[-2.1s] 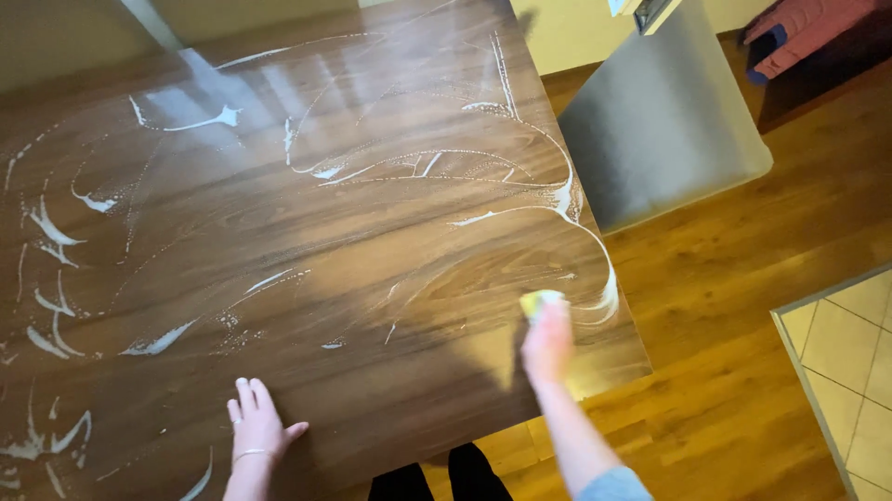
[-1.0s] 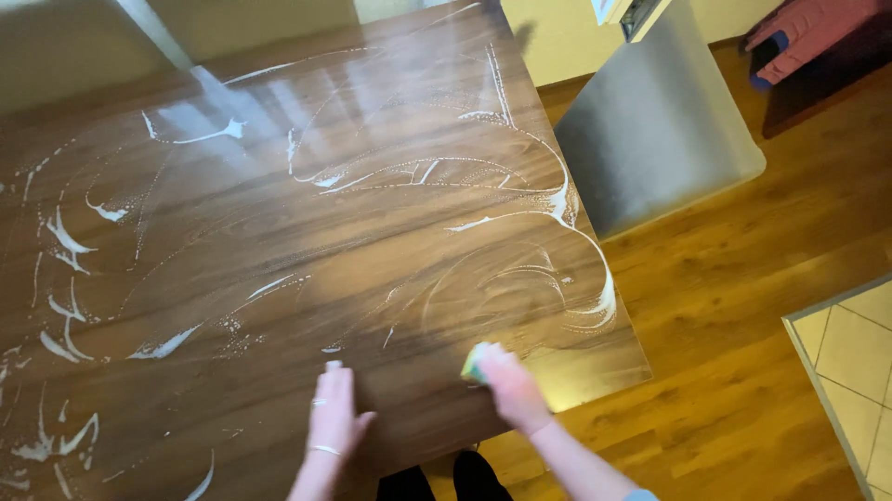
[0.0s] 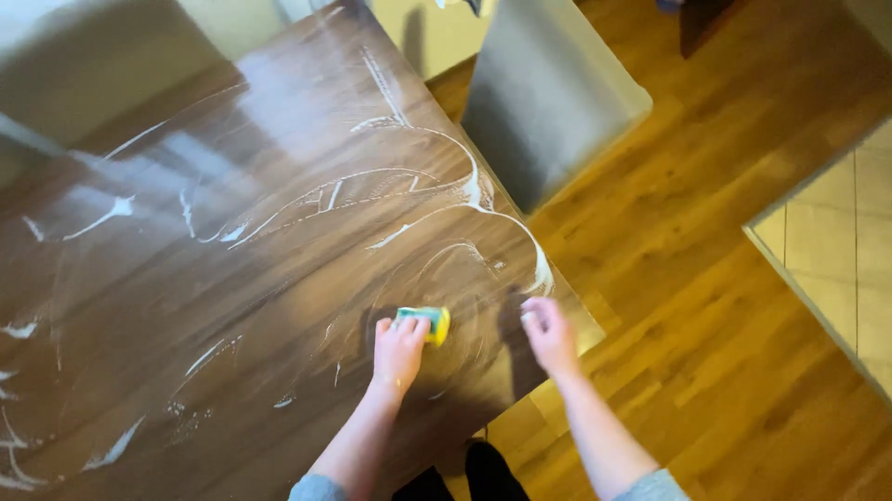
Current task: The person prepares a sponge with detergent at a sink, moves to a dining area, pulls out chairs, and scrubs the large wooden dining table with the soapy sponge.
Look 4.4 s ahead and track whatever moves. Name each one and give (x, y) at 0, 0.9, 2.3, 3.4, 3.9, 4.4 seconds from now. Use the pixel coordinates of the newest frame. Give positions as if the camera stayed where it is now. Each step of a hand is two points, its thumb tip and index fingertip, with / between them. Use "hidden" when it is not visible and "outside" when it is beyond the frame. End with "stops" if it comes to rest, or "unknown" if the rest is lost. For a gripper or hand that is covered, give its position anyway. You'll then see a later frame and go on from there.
yellow and green sponge: (424, 324) (535, 330) (521, 247) (345, 483) outside (379, 379)
left hand: (419, 330)/(426, 323) (523, 338)/(528, 338) (508, 265)/(514, 261) outside outside outside
right hand: (528, 315)/(527, 304) (549, 320)/(547, 296) (533, 255)/(527, 246) (353, 500)/(355, 495) outside (377, 397)/(380, 377)

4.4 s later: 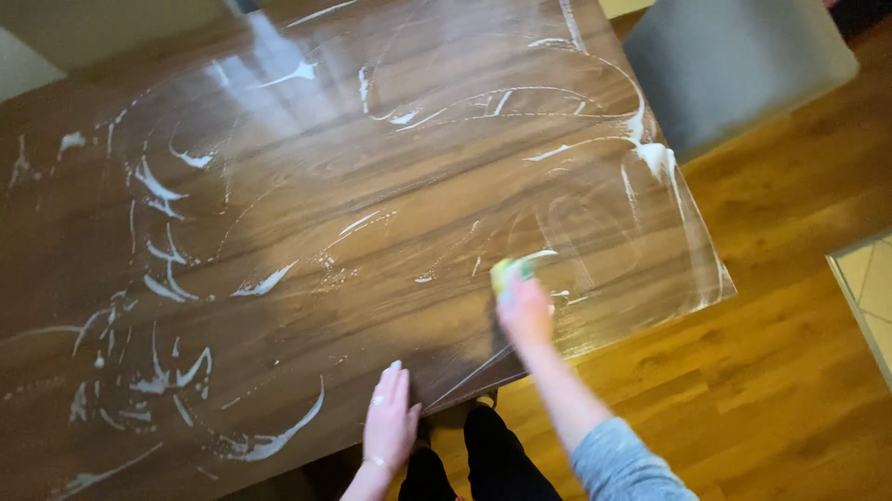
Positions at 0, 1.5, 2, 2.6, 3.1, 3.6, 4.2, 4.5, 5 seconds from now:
yellow and green sponge: (510, 277) (368, 255) (384, 291) (245, 411) (161, 382) (396, 281) (234, 467) (460, 357) (343, 420)
left hand: (416, 406)/(406, 373) (290, 479)/(250, 456) (236, 488)/(181, 479) (241, 489)/(180, 475) (246, 487)/(185, 474) (243, 487)/(182, 473) (242, 487)/(186, 471) (236, 485)/(180, 470) (245, 478)/(186, 467)
right hand: (505, 292)/(511, 276) (375, 267)/(372, 237) (400, 309)/(384, 271) (256, 424)/(233, 415) (165, 398)/(152, 391) (404, 302)/(395, 268) (256, 474)/(232, 459) (470, 368)/(461, 345) (348, 439)/(333, 412)

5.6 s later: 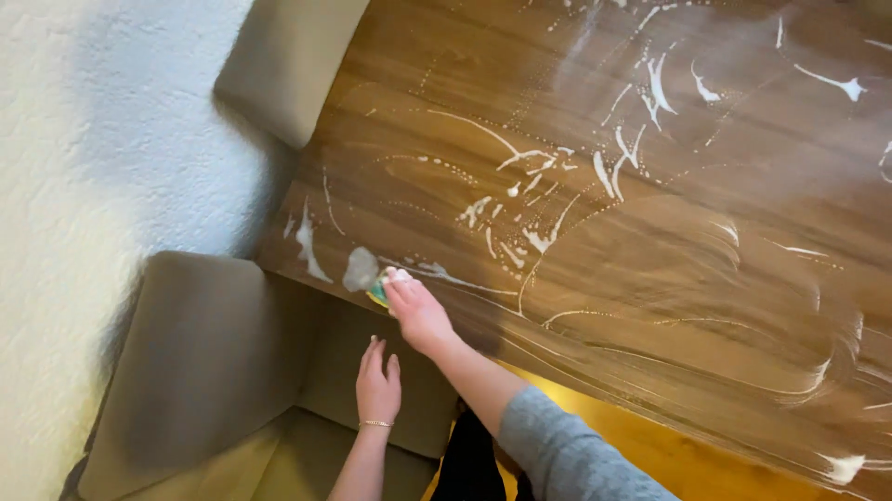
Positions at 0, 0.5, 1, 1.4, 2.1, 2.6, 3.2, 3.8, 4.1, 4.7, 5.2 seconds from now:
yellow and green sponge: (386, 288) (609, 286) (463, 289) (460, 261) (379, 199) (364, 105) (392, 33) outside outside outside outside
left hand: (392, 358)/(384, 340) (440, 337)/(436, 316) (475, 297)/(443, 288) (457, 265)/(457, 261) (386, 210)/(386, 193) (365, 120)/(369, 103) (385, 57)/(399, 28) outside outside outside outside
right hand: (394, 308)/(384, 281) (592, 301)/(601, 285) (541, 291)/(554, 261) (629, 269)/(644, 246) (581, 228)/(597, 194) (555, 160)/(577, 124) (552, 154)/(576, 121) (551, 162)/(576, 124) (551, 160)/(576, 122) (549, 165)/(573, 128) (549, 158)/(574, 122)

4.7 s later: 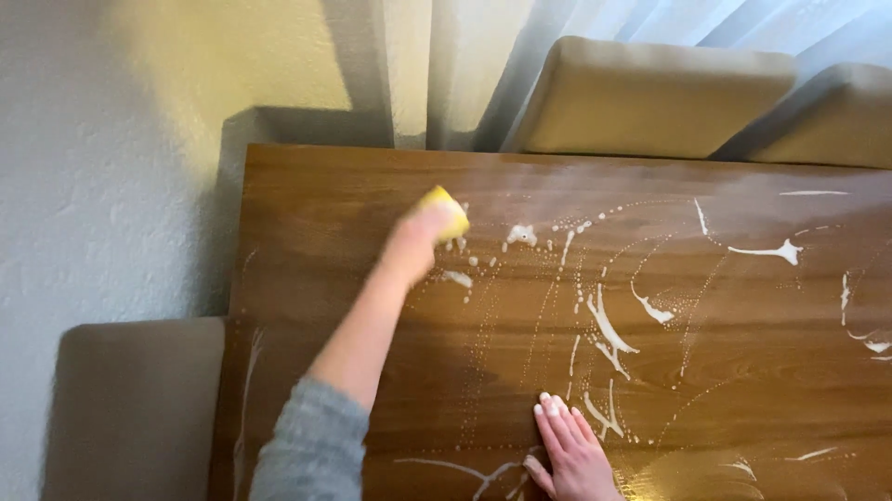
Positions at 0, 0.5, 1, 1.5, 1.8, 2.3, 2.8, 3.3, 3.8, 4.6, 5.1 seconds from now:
yellow and green sponge: (443, 214) (351, 160) (520, 233) (438, 247) (558, 339) (381, 322) (266, 392) (267, 245) (254, 410) (299, 380) (539, 417)
left hand: (460, 222)/(452, 214) (356, 194)/(354, 154) (522, 248)/(539, 237) (443, 242)/(449, 250) (578, 355)/(591, 347) (389, 326)/(381, 306) (278, 418)/(275, 384) (275, 279)/(276, 238) (261, 437)/(261, 402) (312, 398)/(304, 369) (541, 431)/(548, 413)
right hand: (524, 459)/(536, 407) (523, 456)/(535, 405) (526, 455)/(538, 402) (527, 453)/(538, 401) (527, 453)/(538, 404) (529, 449)/(538, 398) (530, 445)/(539, 394) (530, 445)/(539, 395) (530, 443)/(539, 393) (530, 441)/(539, 394) (562, 448)/(551, 438)

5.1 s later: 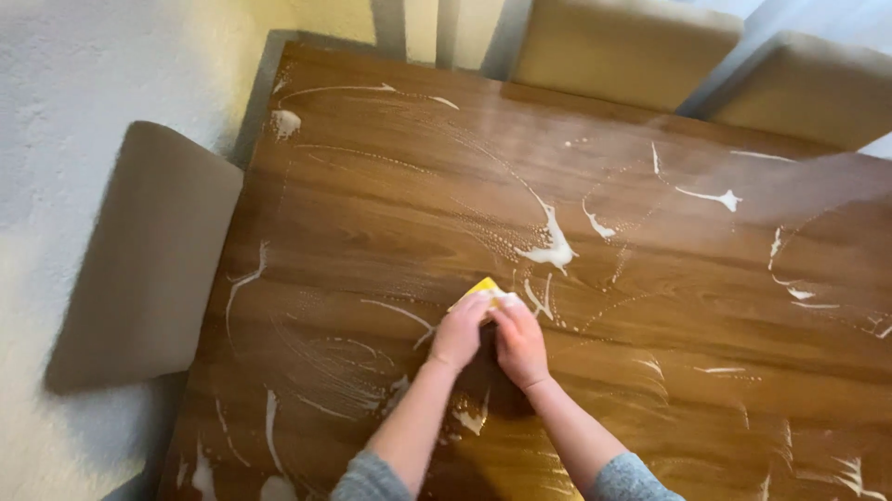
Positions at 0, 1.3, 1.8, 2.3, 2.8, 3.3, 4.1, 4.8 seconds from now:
yellow and green sponge: (484, 298) (444, 281) (411, 282) (370, 298) (317, 353) (223, 352) outside (254, 374)
left hand: (485, 312)/(493, 299) (373, 440)/(345, 389) (330, 483)/(303, 431) (318, 495)/(296, 445) outside/(296, 476) outside outside outside
right hand: (498, 324)/(489, 309) (450, 299)/(445, 276) (421, 298)/(413, 283) (387, 315)/(371, 290) (326, 358)/(321, 338) (255, 359)/(226, 347) outside (268, 383)/(249, 370)

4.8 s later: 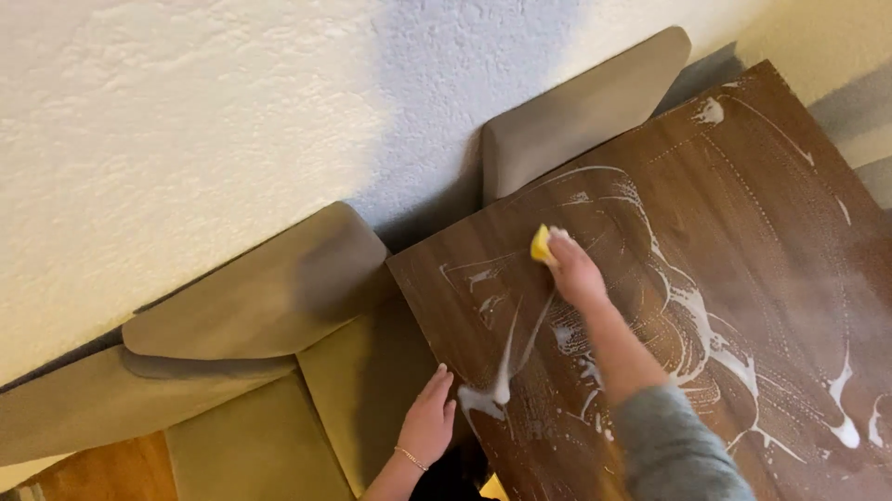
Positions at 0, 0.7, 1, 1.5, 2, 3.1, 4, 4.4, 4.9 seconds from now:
yellow and green sponge: (546, 245) (508, 286) (541, 336) (485, 410) (490, 399) (630, 412) (595, 474) (699, 392) (728, 380)
left hand: (451, 402)/(452, 374) (442, 398)/(453, 375) (445, 419)/(452, 394) (437, 445)/(444, 418) (447, 434)/(457, 408) (473, 428)/(484, 376) (489, 430)/(507, 363) (516, 428)/(527, 351) (609, 408)/(618, 378)
right hand: (549, 260)/(546, 239) (509, 301)/(517, 279) (548, 352)/(548, 333) (498, 436)/(485, 411) (496, 418)/(496, 391) (644, 427)/(623, 420) (593, 494)/(592, 490) (697, 410)/(694, 400) (722, 391)/(729, 381)

